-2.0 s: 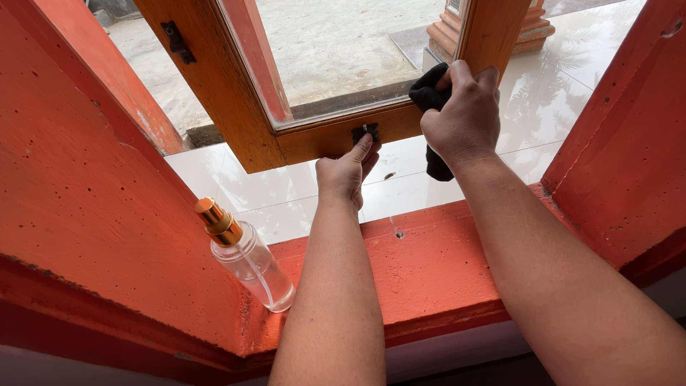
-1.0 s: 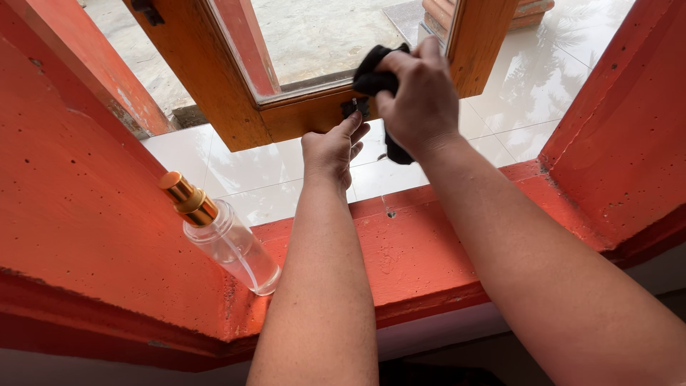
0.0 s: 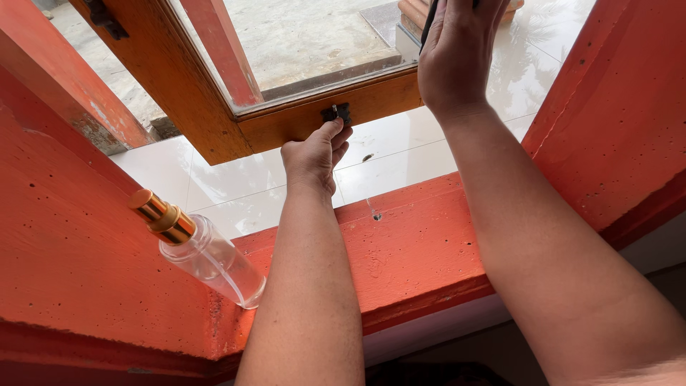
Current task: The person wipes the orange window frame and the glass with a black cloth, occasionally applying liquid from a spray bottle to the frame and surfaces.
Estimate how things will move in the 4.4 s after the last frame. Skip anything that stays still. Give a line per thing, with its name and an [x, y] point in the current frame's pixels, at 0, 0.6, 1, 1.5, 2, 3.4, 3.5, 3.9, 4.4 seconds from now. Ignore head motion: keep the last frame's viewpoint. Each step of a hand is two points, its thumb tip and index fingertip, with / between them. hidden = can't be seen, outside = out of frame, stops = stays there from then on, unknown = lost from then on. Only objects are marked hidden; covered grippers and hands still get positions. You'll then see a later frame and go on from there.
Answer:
black cloth: [431, 21] [449, 50] [424, 111] [403, 117] [387, 131] [431, 117] [424, 105] [470, 45] [371, 31]
right hand: [447, 0]/outside [483, 10]/outside [456, 84]/[440, 80] [434, 104]/[399, 105] [400, 109]/[369, 115] [448, 87]/[444, 78] [453, 83]/[482, 59] [441, 77]/[503, 19] [362, 74]/[323, 27]

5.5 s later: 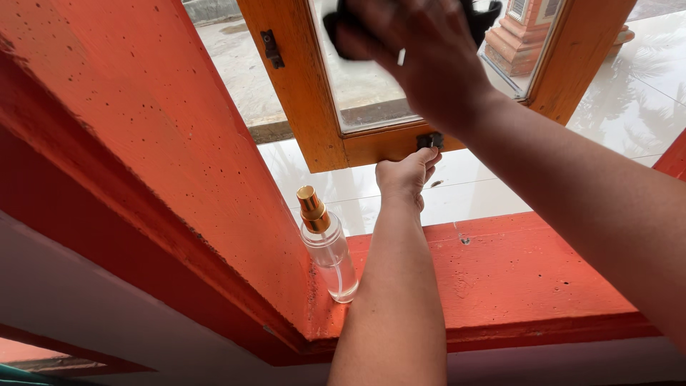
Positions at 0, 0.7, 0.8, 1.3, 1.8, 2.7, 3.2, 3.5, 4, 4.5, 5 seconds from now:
black cloth: [370, 24] [352, 112] [334, 98] [333, 123] [326, 134] [447, 111] [509, 93] [407, 112] [477, 95] [367, 121] [484, 123]
wooden window sash with glass pane: [429, 56] [428, 48] [429, 47] [428, 45] [424, 44] [431, 38] [434, 18] [431, 22] [431, 21] [426, 12] [428, 13]
left hand: [435, 149]/[428, 155] [427, 157]/[411, 144] [427, 155]/[413, 150] [439, 148]/[425, 158] [441, 160]/[425, 163] [439, 153]/[428, 154] [439, 147]/[429, 147] [435, 144]/[417, 139] [439, 148]/[427, 148] [419, 135]/[407, 126] [439, 147]/[431, 148]
right hand: [373, 60]/[346, 35] [350, 161]/[328, 165] [327, 132]/[298, 126] [338, 177]/[346, 175] [338, 186]/[342, 184] [470, 129]/[451, 124] [526, 112]/[520, 92] [422, 133]/[410, 119] [490, 110]/[478, 102] [388, 137]/[380, 130] [489, 144]/[490, 111]

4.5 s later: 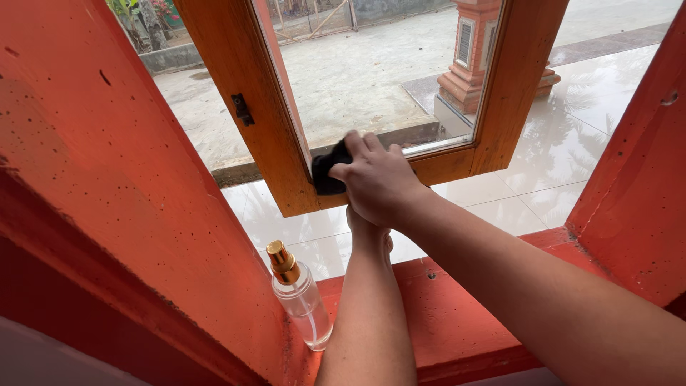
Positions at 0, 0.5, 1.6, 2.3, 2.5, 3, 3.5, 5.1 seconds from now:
black cloth: [330, 169] [436, 165] [371, 174] [313, 191] [339, 182] [388, 174] [380, 174] hidden
wooden window sash with glass pane: [375, 73] [377, 73] [377, 101] [370, 103] [372, 99] [376, 93] stops
left hand: [380, 179]/[369, 170] [399, 189]/[393, 189] [390, 180]/[380, 184] [382, 178]/[377, 175] [391, 184]/[382, 181] [398, 189]/[387, 190] [394, 191]/[384, 187] [402, 192]/[389, 189]
right hand: [351, 183]/[344, 177] [443, 183]/[440, 154] [391, 180]/[376, 167] [328, 188]/[328, 186] [351, 185]/[354, 178] [402, 167]/[410, 167] [392, 169]/[391, 168] unknown

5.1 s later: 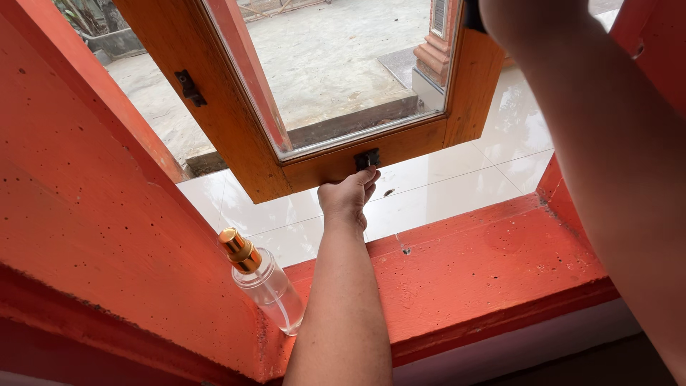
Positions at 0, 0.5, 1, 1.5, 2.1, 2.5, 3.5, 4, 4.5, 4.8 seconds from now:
black cloth: hidden [422, 137] [436, 94] [378, 189] [465, 150] [467, 155] [422, 137] [449, 182] [402, 188] [452, 175]
wooden window sash with glass pane: [339, 66] [335, 74] [340, 86] [336, 78] [332, 77] [329, 66] [330, 56] stops

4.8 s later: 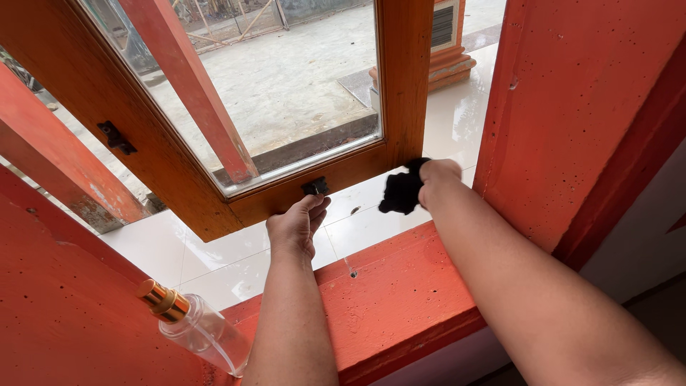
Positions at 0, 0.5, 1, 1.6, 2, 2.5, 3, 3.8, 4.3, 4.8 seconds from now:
black cloth: [402, 189] [410, 45] [383, 153] [351, 260] [394, 227] [412, 215] [358, 244] [391, 219] [350, 252] [377, 224]
wooden window sash with glass pane: [270, 86] [270, 91] [273, 87] [272, 85] [274, 84] [282, 95] [281, 99] [279, 99] [277, 98] [288, 121]
left hand: [319, 197]/[311, 196] [316, 197]/[309, 195] [318, 200]/[309, 198] [324, 204]/[322, 208] [321, 203]/[319, 205] [324, 203]/[320, 204] [324, 204]/[320, 205] [319, 199]/[318, 203] [306, 196]/[314, 197] [297, 193]/[310, 198]
right hand: [423, 167]/[417, 166] [408, 76]/[411, 42] [400, 174]/[385, 156] [378, 282]/[362, 256] [407, 234]/[394, 218] [423, 235]/[407, 220] [380, 259]/[365, 240] [403, 237]/[392, 217] [372, 280]/[357, 260] [387, 245]/[376, 228]

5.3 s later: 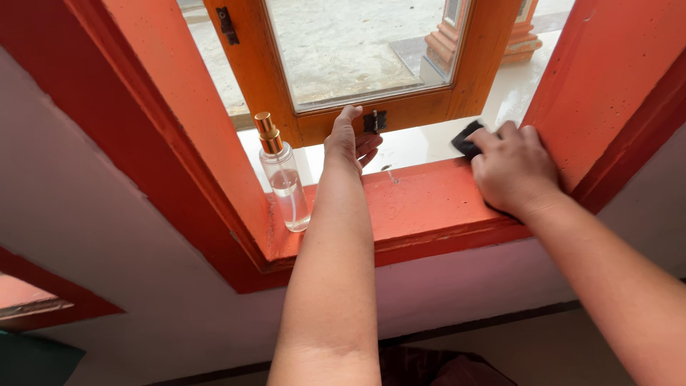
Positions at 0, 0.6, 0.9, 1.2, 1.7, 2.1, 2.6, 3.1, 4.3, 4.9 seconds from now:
black cloth: [469, 140] [406, 174] [476, 144] [426, 239] [415, 167] [447, 148] [405, 166] [428, 170] [417, 176] [405, 178]
wooden window sash with glass pane: [367, 48] [364, 42] [367, 43] [362, 40] [362, 37] [364, 42] [362, 39] [363, 42] [363, 32] [363, 33]
right hand: [473, 158]/[468, 141] [429, 192]/[415, 172] [482, 166]/[474, 145] [462, 238]/[428, 229] [421, 188]/[414, 164] [453, 165]/[443, 146] [422, 185]/[413, 162] [452, 190]/[439, 163] [442, 198]/[426, 172] [440, 198]/[415, 176]

